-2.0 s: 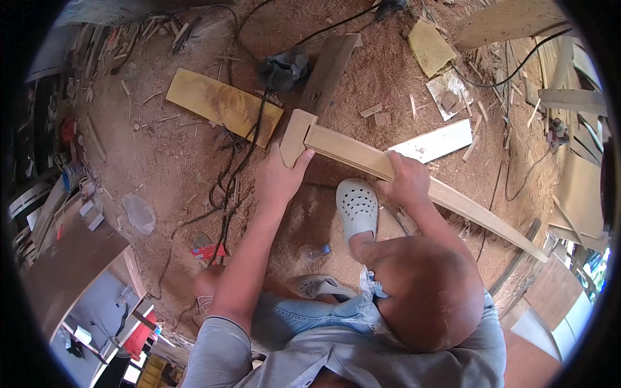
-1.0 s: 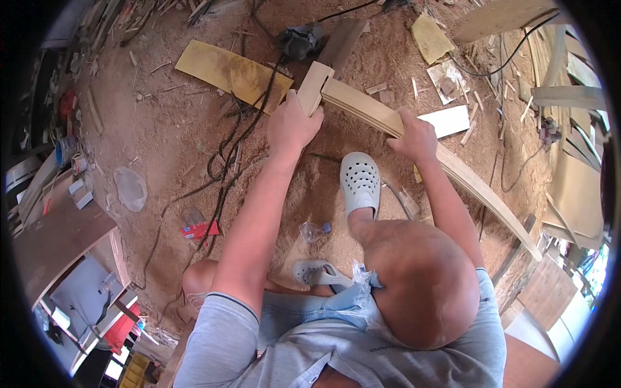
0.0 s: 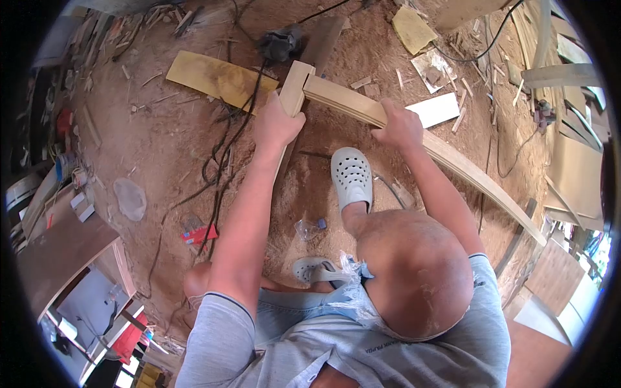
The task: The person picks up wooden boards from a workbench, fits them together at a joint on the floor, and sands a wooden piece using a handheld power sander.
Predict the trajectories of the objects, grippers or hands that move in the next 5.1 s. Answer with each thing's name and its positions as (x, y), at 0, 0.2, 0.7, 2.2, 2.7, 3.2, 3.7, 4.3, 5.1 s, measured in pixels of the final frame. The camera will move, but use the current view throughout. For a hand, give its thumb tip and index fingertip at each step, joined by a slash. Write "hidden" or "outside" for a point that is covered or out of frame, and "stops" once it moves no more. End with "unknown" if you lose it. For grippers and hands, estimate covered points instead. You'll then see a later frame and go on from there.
short wide grooved wooden board: (292, 93) (292, 94) (290, 96) (293, 89) (287, 125) (285, 133) (288, 104) (270, 155) (270, 158)
long narrow wooden board: (432, 145) (432, 146) (433, 145) (429, 126) (430, 132) (430, 133) (428, 139) (430, 145) (430, 146)
left hand: (302, 113)/(280, 99) (301, 115)/(273, 95) (303, 116)/(275, 96) (312, 90)/(292, 86) (306, 92)/(293, 94) (309, 95)/(296, 91) (297, 119)/(281, 93) (275, 181)/(256, 158) (273, 179)/(257, 158)

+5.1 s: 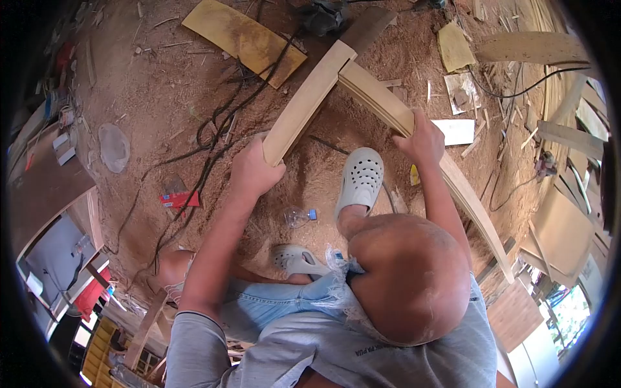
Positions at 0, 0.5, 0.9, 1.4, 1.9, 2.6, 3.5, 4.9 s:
short wide grooved wooden board: (281, 138) (281, 138) (278, 137) (270, 126) (267, 123) (271, 125) (277, 145) (276, 143)
left hand: (280, 161)/(267, 134) (280, 162)/(266, 136) (278, 163)/(265, 134) (266, 153)/(254, 134) (258, 148)/(250, 130) (267, 153)/(249, 139) (285, 164)/(262, 141) (278, 163)/(262, 142)

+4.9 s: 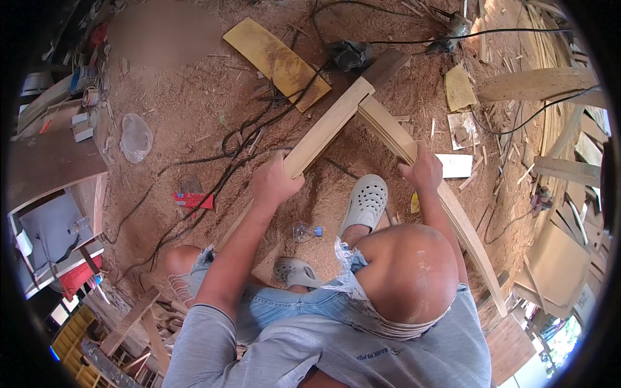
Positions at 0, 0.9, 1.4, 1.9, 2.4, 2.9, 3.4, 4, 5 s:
short wide grooved wooden board: (299, 158) (268, 206) (240, 225) (221, 243) (238, 229) (240, 224) (241, 222) (235, 232) (234, 231)
long narrow wooden board: (445, 194) (393, 130) (307, 186) stops
long narrow wooden board: hidden (230, 321) (230, 321) (263, 348) (270, 343) (261, 335) (261, 336) (249, 339) (241, 337)
left hand: (299, 176)/(286, 156) (284, 206)/(274, 183) (214, 283)/(197, 276) (232, 309)/(223, 311) (243, 303)/(234, 303) (239, 300)/(230, 300) (237, 299)/(229, 300) (226, 297)/(214, 302) (217, 289)/(195, 292)
right hand: (403, 164)/(417, 146) (406, 154)/(420, 130) (251, 173)/(249, 139) (218, 282)/(195, 267) (227, 268)/(208, 258) (221, 268)/(205, 260) (222, 267)/(206, 258) (223, 265)/(205, 261) (224, 271)/(205, 263)

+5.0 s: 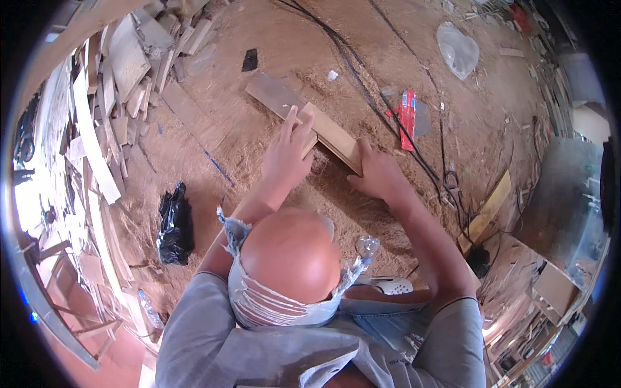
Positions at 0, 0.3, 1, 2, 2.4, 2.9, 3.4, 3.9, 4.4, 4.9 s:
short wide grooved wooden board: (349, 153) (352, 169) (448, 249) (448, 249) (448, 251) (500, 287) hidden hidden hidden hidden
long narrow wooden board: (467, 293) (467, 293) (467, 293) (395, 346) (378, 346) (370, 342) (330, 382) stops
long narrow wooden board: (238, 210) (261, 187) hidden (334, 351) (334, 351) (334, 351) hidden hidden hidden hidden
left hand: (310, 151)/(306, 112) (314, 155)/(312, 123) (330, 148)/(325, 116) (311, 196)/(315, 154) (428, 249)/(446, 225) (496, 293)/(499, 266) unknown
right hand: (354, 178)/(362, 145) (373, 184)/(377, 156) (430, 323)/(442, 327) (405, 321)/(417, 325) (407, 321)/(417, 325) (414, 328)/(419, 329) unknown

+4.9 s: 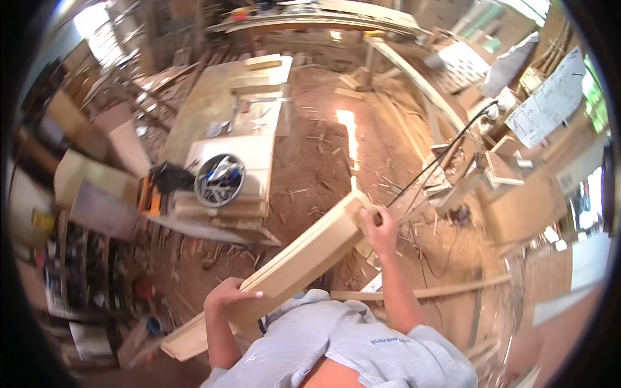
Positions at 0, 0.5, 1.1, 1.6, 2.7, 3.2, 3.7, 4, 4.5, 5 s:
short wide grooved wooden board: (286, 274) (230, 237) (233, 199) (274, 141) (338, 57) (378, 59) (411, 66) (414, 67) (412, 73) (400, 53)
left hand: (263, 299)/(255, 294) (207, 251)/(207, 253) (218, 210)/(214, 222) (268, 136)/(253, 152) (336, 46)/(329, 53) (391, 53)/(385, 57) (418, 63)/(414, 68) (423, 69)/(419, 72) (403, 61)/(401, 59) (378, 40)/(376, 40)
right hand: (364, 212)/(370, 210) (308, 175)/(318, 177) (292, 131)/(300, 134) (334, 93)/(336, 99) (398, 69)/(400, 77) (438, 91)/(436, 100) (447, 91)/(447, 101) (451, 91)/(450, 101) (454, 98)/(459, 100) (393, 49)/(399, 46)

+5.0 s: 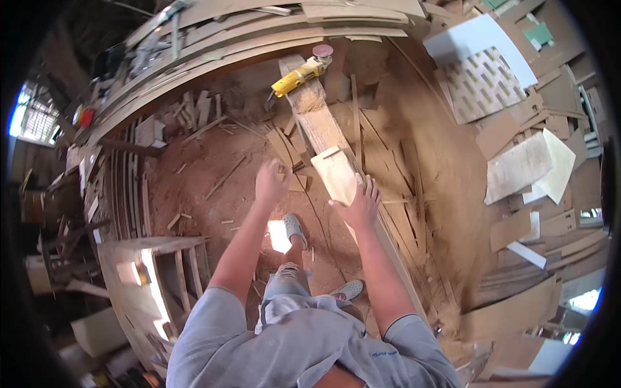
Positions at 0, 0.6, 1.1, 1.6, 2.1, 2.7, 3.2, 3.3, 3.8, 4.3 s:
short wide grooved wooden board: (357, 218) (382, 223) (381, 250) (381, 250) (381, 250) hidden hidden hidden hidden hidden
yellow handheld power sander: (297, 78) (309, 75) (329, 213) (396, 358) outside (356, 368) (350, 364) stops
left hand: (289, 171)/(283, 168) (312, 87)/(298, 80) (324, 232)/(324, 226) (386, 378)/(390, 369) outside outside (422, 385)/(420, 386) (421, 385)/(419, 386) outside (328, 385)/(330, 385)
right hand: (336, 200)/(361, 176) (341, 190)/(373, 168) (362, 227)/(368, 218) (368, 382)/(395, 372) outside (363, 374)/(361, 371) (351, 370)/(346, 370) (352, 370)/(348, 370) outside outside

